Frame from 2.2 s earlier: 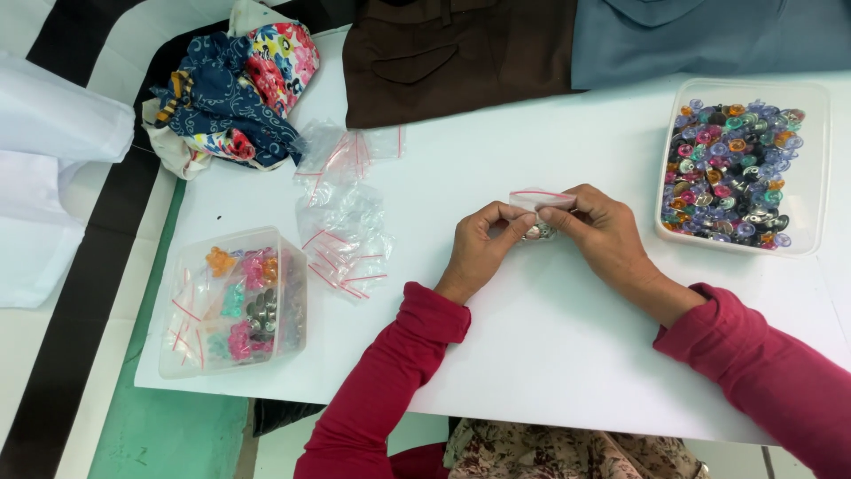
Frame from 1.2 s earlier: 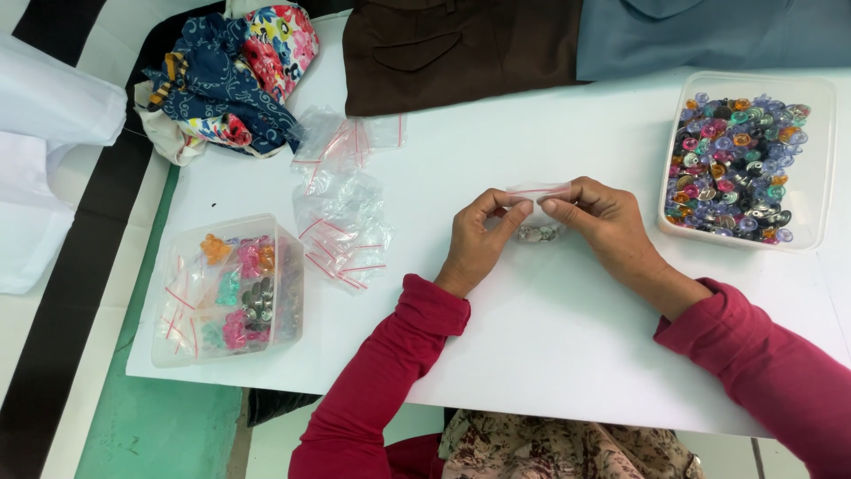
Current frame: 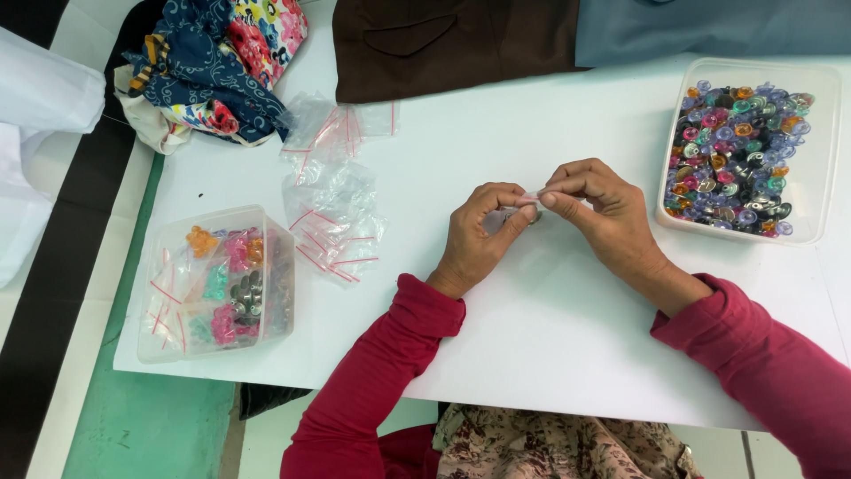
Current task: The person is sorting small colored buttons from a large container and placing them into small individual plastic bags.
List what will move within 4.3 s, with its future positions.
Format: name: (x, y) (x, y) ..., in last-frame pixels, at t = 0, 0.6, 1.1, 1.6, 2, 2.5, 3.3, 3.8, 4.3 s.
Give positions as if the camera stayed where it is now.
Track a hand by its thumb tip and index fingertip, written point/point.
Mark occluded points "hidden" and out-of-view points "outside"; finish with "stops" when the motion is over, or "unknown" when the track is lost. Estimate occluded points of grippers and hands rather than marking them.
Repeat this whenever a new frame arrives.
small zip bag of silver buttons: (535, 208) (524, 217) (528, 219) (523, 217) (470, 226) (176, 299) (211, 272) stops
left hand: (535, 210)/(530, 209) (516, 199)/(514, 201) (511, 195)/(513, 199) (523, 207)/(523, 200) (454, 230)/(456, 224) (158, 311)/(153, 315) (164, 278)/(143, 262) (518, 200)/(533, 174) (683, 158)/(689, 141)
right hand: (545, 198)/(544, 191) (553, 193)/(550, 192) (521, 225)/(522, 224) (522, 214)/(525, 227) (480, 248)/(476, 227) (209, 304)/(184, 261) (244, 259)/(219, 243) (607, 169)/(576, 151) (747, 152)/(727, 147)

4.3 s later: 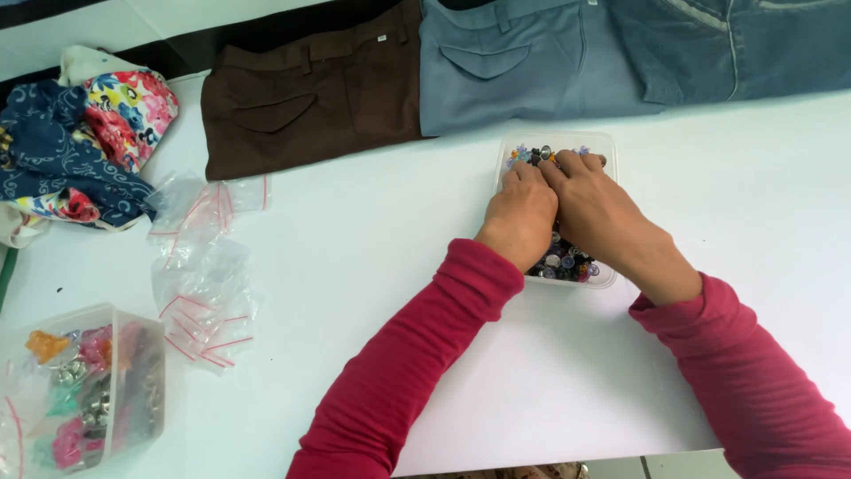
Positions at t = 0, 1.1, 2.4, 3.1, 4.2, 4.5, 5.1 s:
left hand: (528, 204)/(531, 189) (519, 208)/(522, 184) (514, 199)/(534, 192) (533, 174)/(545, 162) (514, 177)/(521, 171) (517, 174)/(528, 164) (526, 180)/(523, 170)
right hand: (566, 199)/(550, 196) (555, 204)/(542, 185) (585, 195)/(570, 201) (576, 210)/(575, 200) (559, 199)/(556, 190) (564, 196)/(558, 187) (547, 184)/(542, 169)

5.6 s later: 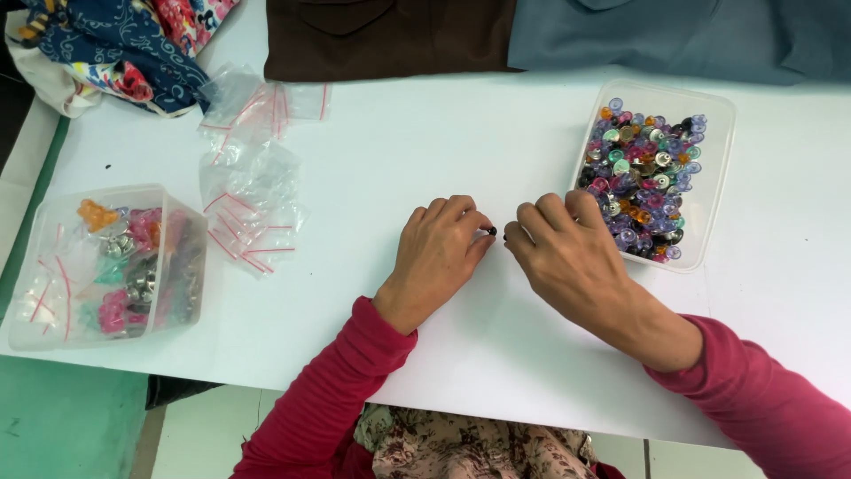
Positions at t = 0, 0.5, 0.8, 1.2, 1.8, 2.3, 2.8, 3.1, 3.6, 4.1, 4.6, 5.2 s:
black button: (492, 230) (474, 230) stops
left hand: (489, 240)/(484, 230) (466, 224)/(462, 205) (533, 205)/(537, 194) (564, 193)/(582, 198) (595, 196)/(581, 188) (490, 221)/(476, 226) (472, 193)/(473, 184) (560, 185)/(564, 171) (576, 182)/(567, 187) (571, 166)/(579, 178) (584, 178)/(576, 176) (487, 213)/(479, 215)
right hand: (522, 238)/(524, 236) (503, 228)/(511, 229) (634, 214)/(635, 209) (677, 219)/(661, 231) (648, 189)/(633, 199) (510, 229)/(515, 217) (520, 199)/(522, 196) (592, 169)/(589, 167) (604, 173)/(600, 171) (660, 157)/(646, 147) (626, 174)/(620, 172) (532, 204)/(530, 197)

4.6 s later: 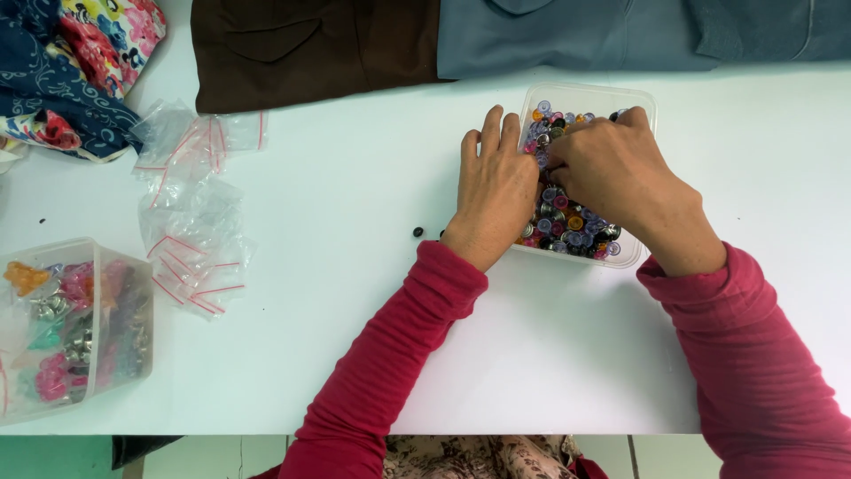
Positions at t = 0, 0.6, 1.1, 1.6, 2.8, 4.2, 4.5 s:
left hand: (527, 183)/(520, 182) (437, 227)/(429, 230) (407, 222)/(401, 219) (527, 237)/(531, 238) (588, 247)/(586, 242) (418, 209)/(413, 205) (428, 209)/(427, 209)
right hand: (566, 175)/(561, 173) (474, 217)/(472, 210) (441, 225)/(432, 223) (593, 219)/(564, 241) (629, 199)/(622, 219) (462, 228)/(462, 219) (465, 226)/(464, 215)

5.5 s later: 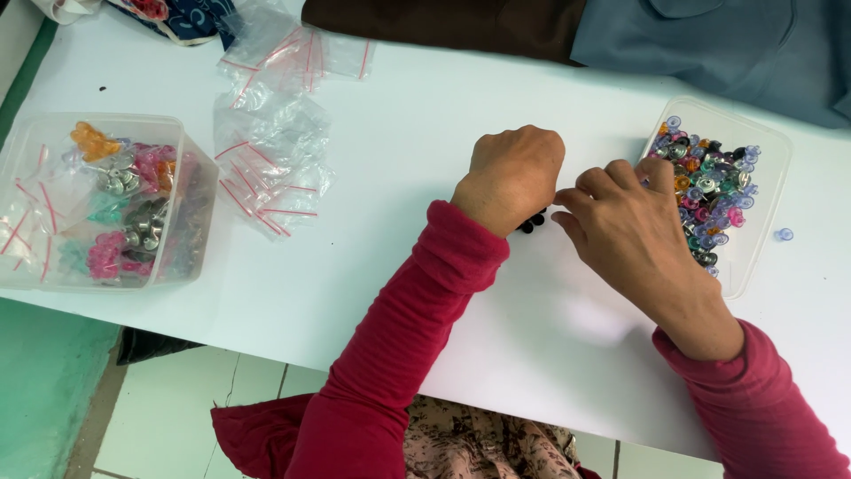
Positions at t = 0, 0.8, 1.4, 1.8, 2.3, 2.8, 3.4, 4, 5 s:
left hand: (514, 186)/(534, 186) (652, 233)/(664, 261) (657, 193)/(672, 214) (655, 204)/(679, 209) (677, 165)/(701, 164) (679, 160)/(685, 154) (672, 162)/(679, 153) (698, 156)/(702, 150) (486, 193)/(487, 187)
right hand: (560, 210)/(564, 198) (709, 245)/(705, 252) (832, 202)/(774, 203) (811, 244)/(781, 242) (769, 188)/(754, 172) (726, 171)/(716, 163) (716, 172)/(722, 167) (720, 152)/(725, 143) (510, 204)/(502, 190)

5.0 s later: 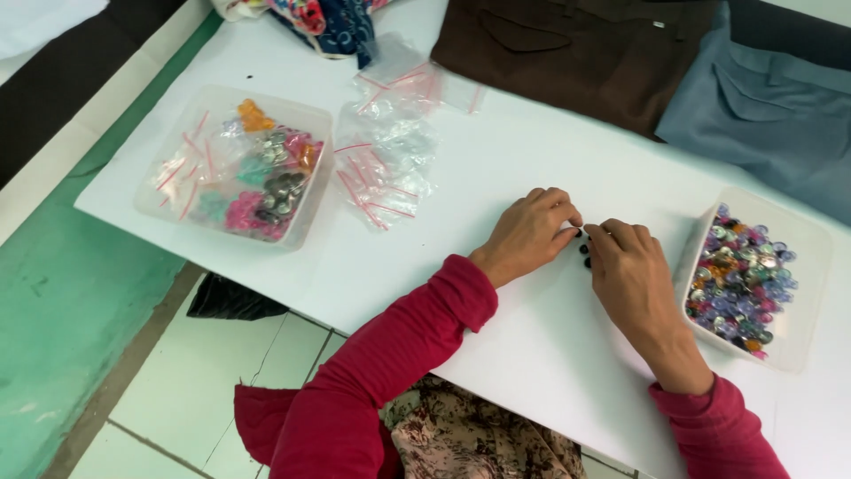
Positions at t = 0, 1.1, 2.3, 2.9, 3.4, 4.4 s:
empty clear zip bag: (386, 213) (398, 201) (516, 200) (603, 218) (567, 233) (556, 227)
black button: (580, 233) (580, 213) stops
left hand: (572, 230)/(574, 225) (387, 198)/(382, 181) (498, 201)/(498, 197) (592, 222)/(577, 226) (576, 261)/(597, 212) (565, 251)/(578, 206)
right hand: (595, 244)/(590, 231) (418, 185)/(412, 183) (547, 211)/(546, 192) (588, 242)/(602, 229) (577, 250)/(578, 246) (600, 222)/(600, 211)

